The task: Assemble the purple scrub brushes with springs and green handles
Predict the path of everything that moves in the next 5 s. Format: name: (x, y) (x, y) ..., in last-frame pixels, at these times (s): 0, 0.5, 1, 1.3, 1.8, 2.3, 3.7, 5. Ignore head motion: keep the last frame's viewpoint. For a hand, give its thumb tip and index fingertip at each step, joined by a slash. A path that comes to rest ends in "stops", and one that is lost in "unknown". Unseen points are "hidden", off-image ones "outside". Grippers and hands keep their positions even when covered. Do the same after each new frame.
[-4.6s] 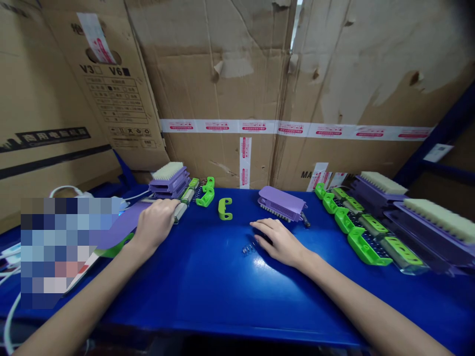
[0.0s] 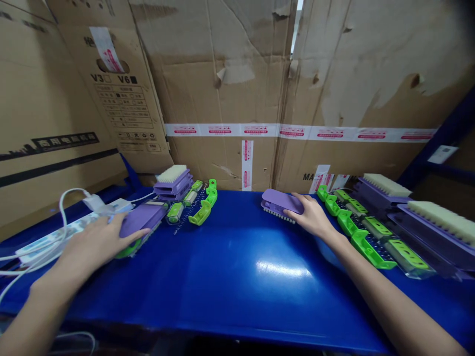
purple scrub brush: (283, 205) (282, 207) (287, 193) (288, 192) (256, 195) (142, 220) (148, 222) (148, 222)
purple scrub brush: (141, 223) (162, 241) (190, 266) (244, 213) (246, 208) (248, 203) (257, 215) (257, 210)
green U-shaped handle: (130, 249) hidden hidden hidden hidden (238, 214) hidden hidden
clear plastic cap: (158, 205) (185, 216) (217, 229) (255, 198) (258, 195) (262, 191) (279, 218) (296, 209)
small white roller: hidden hidden (214, 229) (254, 198) hidden hidden (277, 218) (275, 208)
right hand: (285, 209)/(290, 194) (284, 207)/(291, 193) (300, 190)/(285, 193) (302, 190)/(280, 193) (269, 213)/(261, 196) (273, 212)/(270, 200) (273, 229)/(270, 197) (299, 190)/(293, 198)

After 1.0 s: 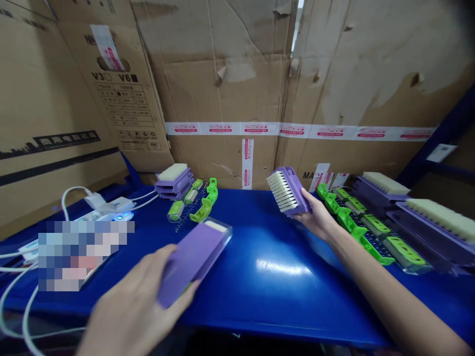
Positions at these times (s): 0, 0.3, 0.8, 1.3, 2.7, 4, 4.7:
purple scrub brush: (288, 191) (289, 190) (257, 192) (144, 217) (150, 220) stops
purple scrub brush: (193, 261) (245, 210) (247, 205) (249, 201) (258, 213) (259, 208) (251, 209)
green U-shaped handle: hidden hidden hidden (239, 212) hidden hidden (223, 203)
clear plastic cap: (219, 226) (256, 196) (259, 193) (263, 189) (279, 215) (297, 206) (279, 205)
small white roller: (216, 226) (255, 196) hidden hidden (278, 216) (276, 206) (268, 212)
thin dark screwdriver: (308, 222) (308, 222) (308, 222) (308, 222) (308, 222) hidden (300, 204)
left hand: (199, 276)/(187, 244) (250, 224)/(235, 211) (262, 203)/(243, 176) (156, 211)/(131, 204) (248, 225)/(256, 197) (264, 220)/(260, 196) (258, 219)/(253, 204)
right hand: (301, 188)/(285, 191) (303, 188)/(280, 191) (270, 210)/(262, 194) (274, 210)/(270, 198) (274, 227)/(271, 195) (300, 188)/(294, 195) (297, 206)/(299, 199)

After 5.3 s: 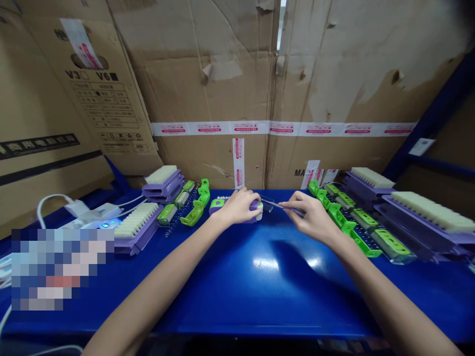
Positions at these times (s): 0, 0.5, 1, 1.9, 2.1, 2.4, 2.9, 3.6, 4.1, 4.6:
clear plastic cap: (267, 206) (267, 206) (267, 206) (267, 206) (267, 206) (267, 208) (273, 217) (187, 207) (153, 237) hidden
small white roller: (260, 211) (260, 211) (257, 208) (264, 200) hidden hidden hidden (187, 207) (152, 236) hidden
thin dark screwdriver: (281, 207) (274, 211) (264, 216) (290, 209) (291, 209) (279, 202) stops
left hand: (261, 210)/(259, 204) (263, 210)/(261, 204) (261, 210)/(256, 205) (264, 189)/(257, 189) (268, 190)/(262, 191) (266, 192)/(263, 191) (278, 207)/(270, 202) (196, 207)/(192, 195) (156, 230)/(155, 223) (189, 218)/(180, 206)
right hand: (287, 208)/(277, 206) (277, 214)/(268, 215) (270, 227)/(263, 218) (296, 216)/(293, 213) (296, 216)/(293, 213) (279, 213)/(285, 197) (269, 221)/(276, 189) (276, 222)/(279, 201) (276, 222)/(279, 201) (269, 217)/(271, 197)

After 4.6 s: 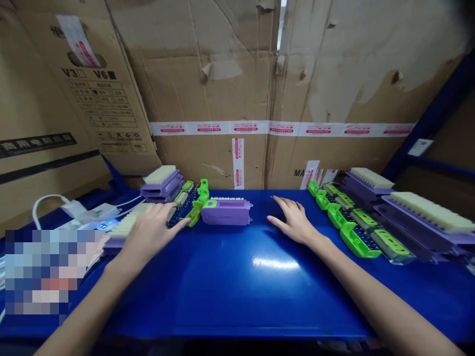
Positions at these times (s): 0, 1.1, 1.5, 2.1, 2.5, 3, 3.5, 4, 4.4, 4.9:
purple scrub brush: (226, 212) (257, 220) (258, 224) (260, 224) (262, 220) (260, 224) (260, 220) (257, 226) (255, 224) (265, 209)
green U-shaped handle: (210, 204) hidden hidden (245, 236) (246, 231) (247, 238) (244, 232) (242, 237) (241, 234) (234, 217)
left hand: (188, 218)/(179, 206) (247, 236)/(248, 206) (247, 243)/(249, 210) (247, 240)/(251, 215) (250, 236)/(251, 211) (249, 243)/(248, 217) (251, 240)/(246, 215) (243, 243)/(252, 219) (238, 226)/(249, 220) (237, 218)/(228, 207)
right hand: (269, 217)/(271, 197) (270, 236)/(265, 197) (272, 239)/(265, 198) (274, 240)/(266, 198) (276, 236)/(269, 196) (274, 240)/(267, 198) (278, 241)/(267, 196) (280, 246)/(262, 202) (280, 242)/(262, 200) (278, 224)/(278, 189)

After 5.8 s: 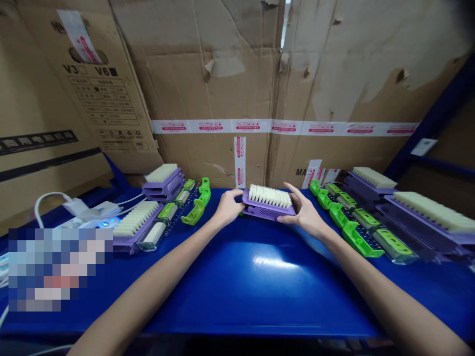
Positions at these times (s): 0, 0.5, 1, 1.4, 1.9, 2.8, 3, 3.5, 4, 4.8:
green U-shaped handle: (236, 206) (238, 206) (238, 206) (238, 206) (238, 206) (238, 206) (238, 206) (238, 206) (238, 206) (247, 206)
metal coil spring: hidden (229, 185) (258, 196) (259, 210) (225, 215) (213, 237) stops
small green plate: hidden (248, 186) (280, 199) (274, 212) (263, 212) (157, 224) (157, 226) (157, 225) (152, 230) (152, 230)
left hand: (248, 203)/(252, 197) (214, 180)/(210, 179) (244, 192)/(238, 189) (249, 209)/(245, 209) (216, 224)/(211, 223) (160, 227)/(151, 233) (162, 228)/(151, 236) (161, 228)/(153, 232) (228, 216)/(230, 205) (237, 208)/(243, 198)
right hand: (277, 218)/(283, 183) (277, 216)/(285, 187) (278, 193)/(273, 192) (270, 211)/(266, 201) (263, 217)/(267, 207) (254, 229)/(249, 214) (255, 229)/(249, 215) (256, 232)/(249, 220) (257, 233)/(248, 222) (258, 236)/(248, 224)

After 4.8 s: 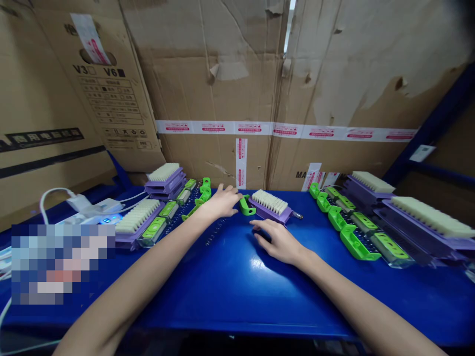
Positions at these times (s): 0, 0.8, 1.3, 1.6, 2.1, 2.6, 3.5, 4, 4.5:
green U-shaped handle: (246, 207) (246, 209) (204, 211) (170, 245) (171, 235) (180, 230) stops
metal coil spring: (215, 233) (215, 233) (215, 233) (215, 233) (215, 233) (215, 233) (215, 233) (219, 219) (174, 217)
left hand: (236, 209)/(243, 199) (252, 212)/(246, 201) (215, 217)/(203, 212) (178, 249)/(169, 244) (163, 259)/(176, 242) (164, 257)/(183, 245) (176, 249)/(180, 238) (213, 236)/(215, 237) (172, 219)/(173, 218)
right hand: (257, 236)/(247, 224) (272, 215)/(266, 206) (276, 212)/(272, 202) (274, 213)/(270, 204) (274, 214)/(271, 204) (274, 214)/(271, 204) (241, 246)/(226, 230) unknown

